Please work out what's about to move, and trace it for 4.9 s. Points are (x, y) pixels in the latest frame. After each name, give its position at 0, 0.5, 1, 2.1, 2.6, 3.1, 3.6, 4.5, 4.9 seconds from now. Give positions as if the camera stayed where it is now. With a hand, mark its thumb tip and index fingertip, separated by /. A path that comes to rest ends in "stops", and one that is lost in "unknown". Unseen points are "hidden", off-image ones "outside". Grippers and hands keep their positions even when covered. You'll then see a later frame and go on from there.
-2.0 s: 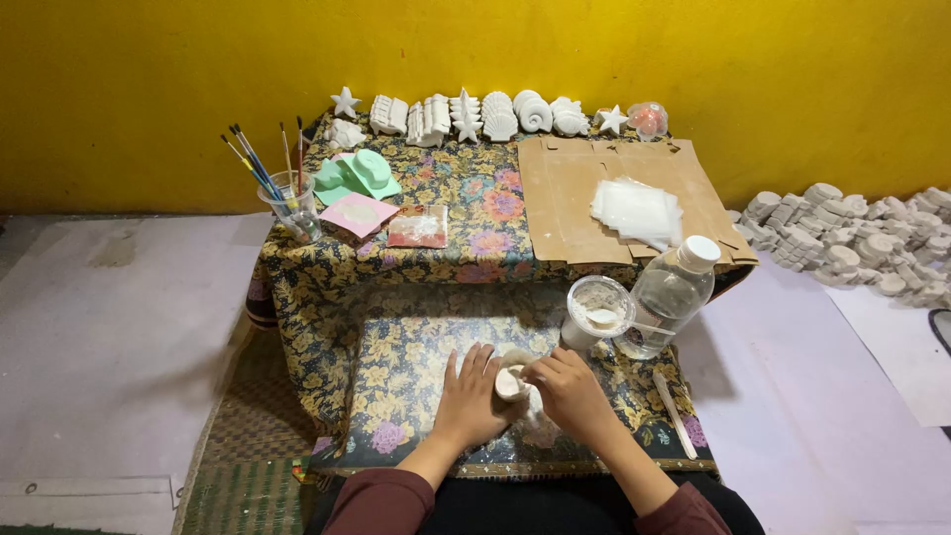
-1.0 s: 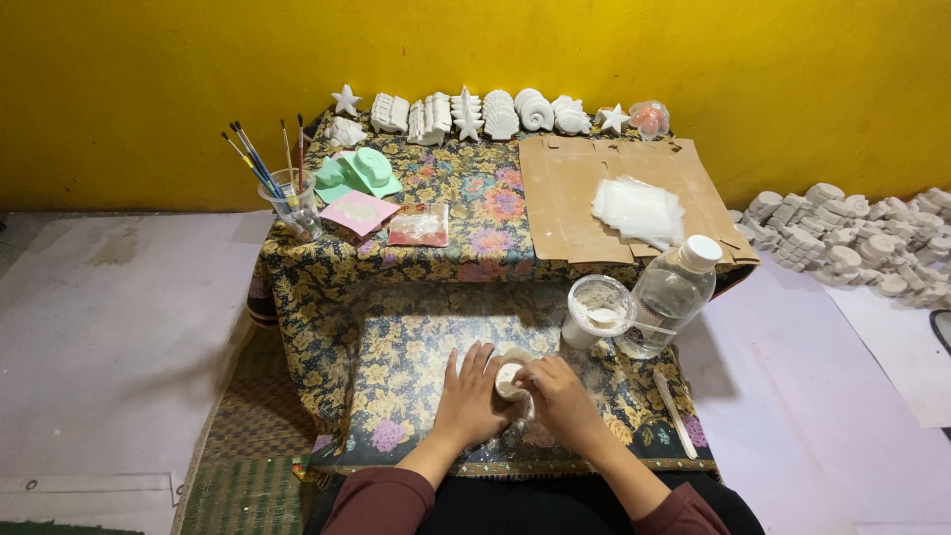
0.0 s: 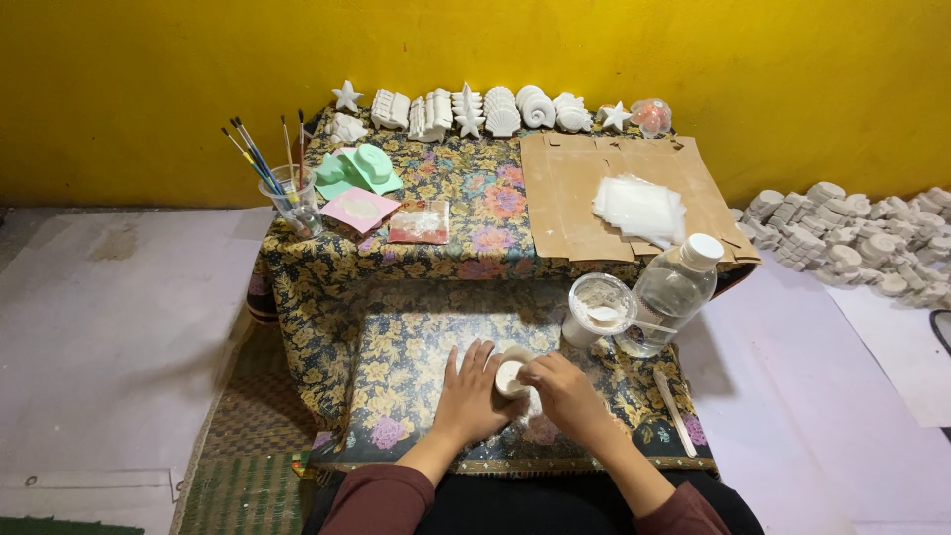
plastic mixing spoon: (520, 382) (521, 374) (516, 383) (531, 362) (518, 370) (522, 372) (514, 381) (523, 377) (519, 374)
right hand: (527, 378)/(524, 379) (526, 373)/(527, 374) (531, 381)/(524, 387) (542, 349)/(536, 347) (531, 371)/(524, 368) (536, 374)/(516, 373) (526, 384)/(515, 383) (540, 375)/(530, 376) (530, 373)/(521, 369)

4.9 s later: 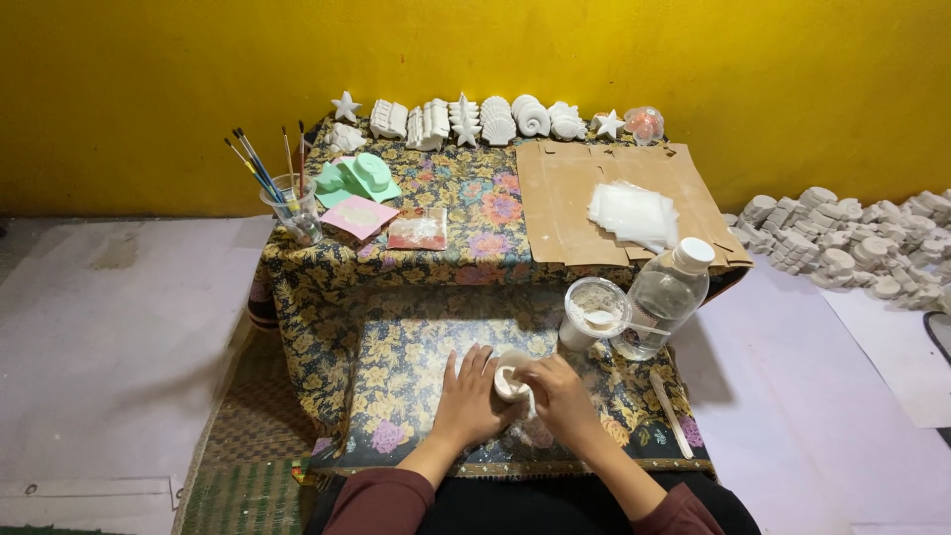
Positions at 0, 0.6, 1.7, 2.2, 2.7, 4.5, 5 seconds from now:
left hand: (530, 407)/(501, 358) (531, 408)/(500, 359) (527, 406)/(506, 353) (529, 412)/(500, 359) (530, 407)/(499, 356) (524, 383)/(495, 348) unknown
right hand: (528, 377)/(519, 373) (542, 372)/(530, 376) (520, 375)/(520, 370) (530, 349)/(527, 356) (524, 366)/(519, 364) (394, 241)/(388, 200) (361, 165)/(366, 132)

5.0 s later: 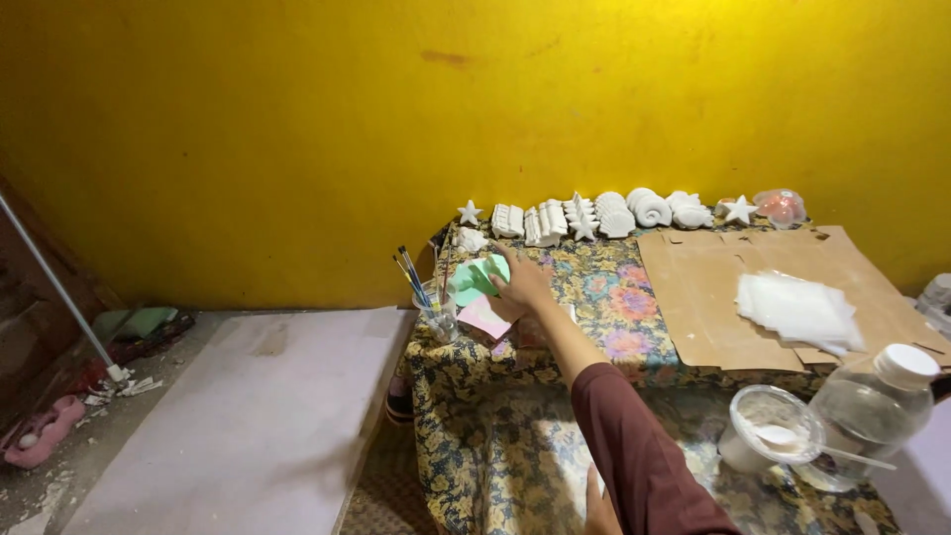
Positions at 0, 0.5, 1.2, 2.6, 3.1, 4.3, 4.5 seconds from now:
small clear plastic cup of plaster paste: (643, 512) (628, 505) (578, 495) (581, 483) outside outside outside
plastic mixing spoon: hidden hidden hidden (622, 447) (716, 517) outside outside
green silicone spiral shell mold: (495, 270) (507, 234) (640, 439) outside outside stops
right hand: (487, 274)/(493, 243) (499, 239)/(514, 212) (642, 452)/(639, 397) (685, 525)/(687, 494) (707, 526)/(686, 478) outside outside

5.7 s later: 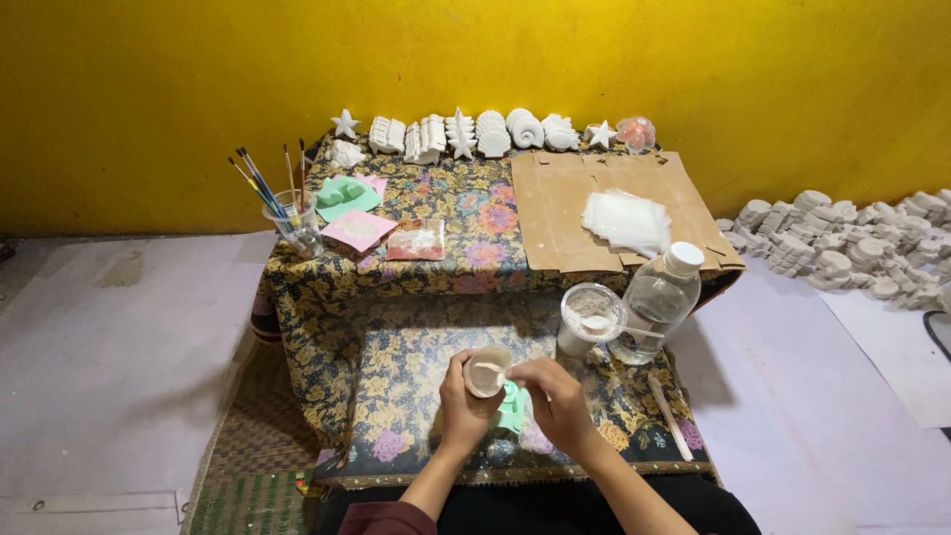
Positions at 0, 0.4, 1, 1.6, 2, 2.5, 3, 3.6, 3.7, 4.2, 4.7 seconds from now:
small clear plastic cup of plaster paste: (486, 373) (486, 373) (486, 375) (482, 370) (484, 369) (481, 370) (478, 367) (483, 370) (485, 371) (481, 370) (445, 355)
plastic mixing spoon: (502, 374) (495, 388) (509, 376) (510, 370) (516, 361) (497, 377) (505, 374) (520, 361) (523, 360) (532, 354) (542, 360)
left hand: (512, 389)/(482, 354) (516, 396)/(488, 353) (509, 389)/(478, 348) (503, 389)/(476, 351) (506, 389)/(479, 353) (506, 380)/(476, 350) (489, 388)/(462, 347) (502, 390)/(472, 351) (502, 392)/(474, 352) (499, 389)/(472, 353) (466, 369)/(438, 348)
right hand: (524, 380)/(511, 375) (506, 400)/(499, 405) (522, 372)/(513, 372) (539, 365)/(525, 364) (546, 361)/(534, 357) (509, 389)/(499, 384) (528, 371)/(516, 370) (554, 351)/(540, 350) (556, 350)/(541, 348) (567, 345)/(552, 344) (573, 343)/(558, 343)

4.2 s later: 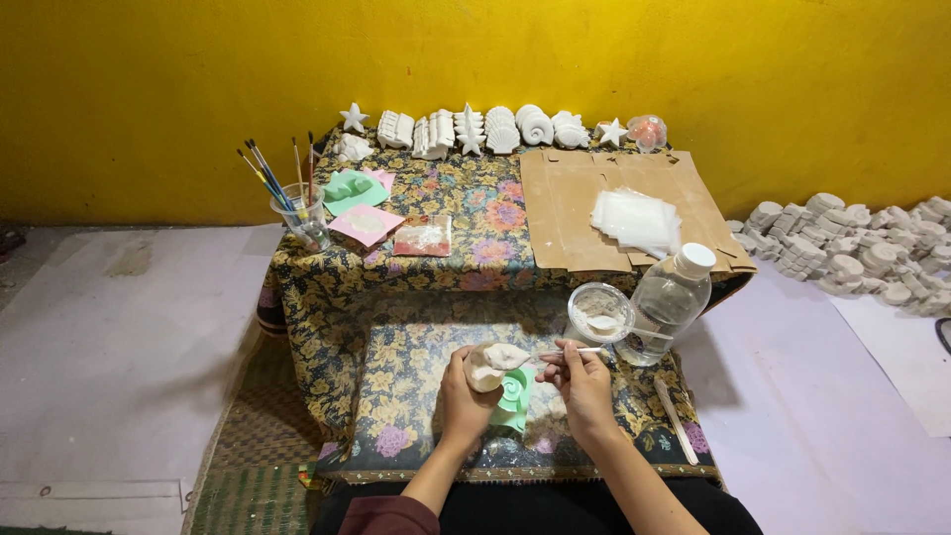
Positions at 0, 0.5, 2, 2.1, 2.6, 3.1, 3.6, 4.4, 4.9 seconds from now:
small clear plastic cup of plaster paste: (484, 369) (449, 352) (462, 357) (466, 357) (493, 373) (490, 367) (493, 369) (475, 360) (463, 354)
plastic mixing spoon: (536, 354) (546, 360) (533, 365) (550, 360) (506, 376) (519, 369) (527, 364) (544, 355) (537, 369)
left hand: (503, 388)/(476, 351) (470, 367)/(442, 346) (485, 376)/(452, 344) (487, 377)/(455, 343) (515, 387)/(490, 348) (508, 384)/(480, 345) (504, 390)/(479, 346) (488, 375)/(461, 343) (479, 372)/(449, 340)
right hand: (572, 345)/(557, 343) (578, 343)/(563, 343) (545, 367)/(540, 363) (567, 362)/(564, 356) (518, 386)/(513, 381) (533, 369)/(528, 367) (555, 355)/(547, 352) (580, 340)/(573, 338) (553, 350)/(547, 352)

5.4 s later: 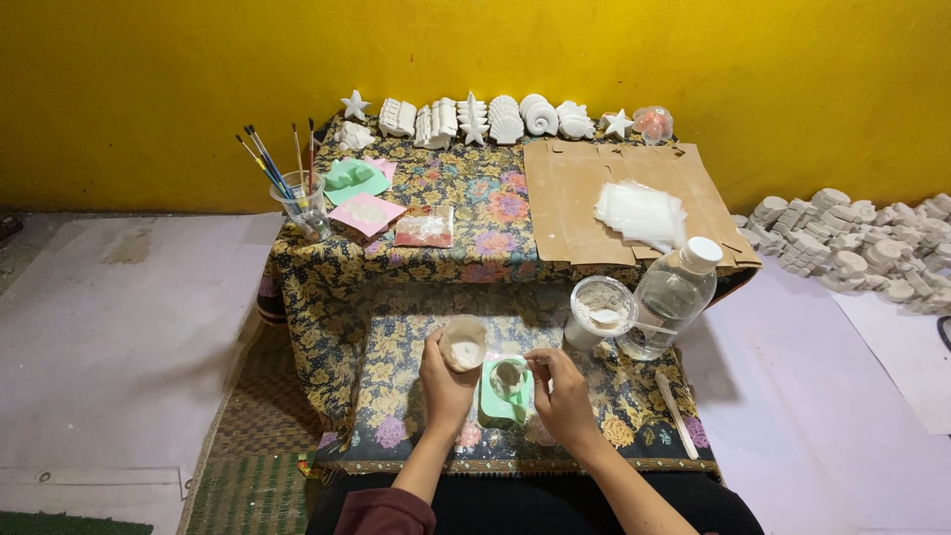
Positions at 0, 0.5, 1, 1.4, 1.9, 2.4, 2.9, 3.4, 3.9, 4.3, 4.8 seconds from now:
small clear plastic cup of plaster paste: (464, 345) (463, 343) (466, 344) (468, 349) (471, 350) (483, 362) (483, 356) (486, 360) (463, 346) stops
plastic mixing spoon: (523, 367) (521, 368) (513, 372) (537, 358) (551, 349) (503, 368) (515, 360) (525, 355) (545, 352) (538, 363) (516, 374)
left hand: (484, 363)/(449, 329) (482, 359)/(452, 331) (485, 360)/(458, 332) (490, 365)/(461, 333) (491, 368)/(462, 332) (508, 380)/(476, 337) (492, 382)/(467, 334) (499, 379)/(476, 339) (480, 361)/(447, 334) stops
right hand: (533, 370)/(528, 358) (529, 365)/(526, 360) (525, 369)/(520, 366) (548, 357)/(542, 354) (574, 348)/(565, 346) (519, 382)/(509, 376) (542, 357)/(528, 357) (560, 345)/(547, 344) (585, 338)/(570, 339) (560, 346)/(549, 347) (528, 373)/(520, 368)

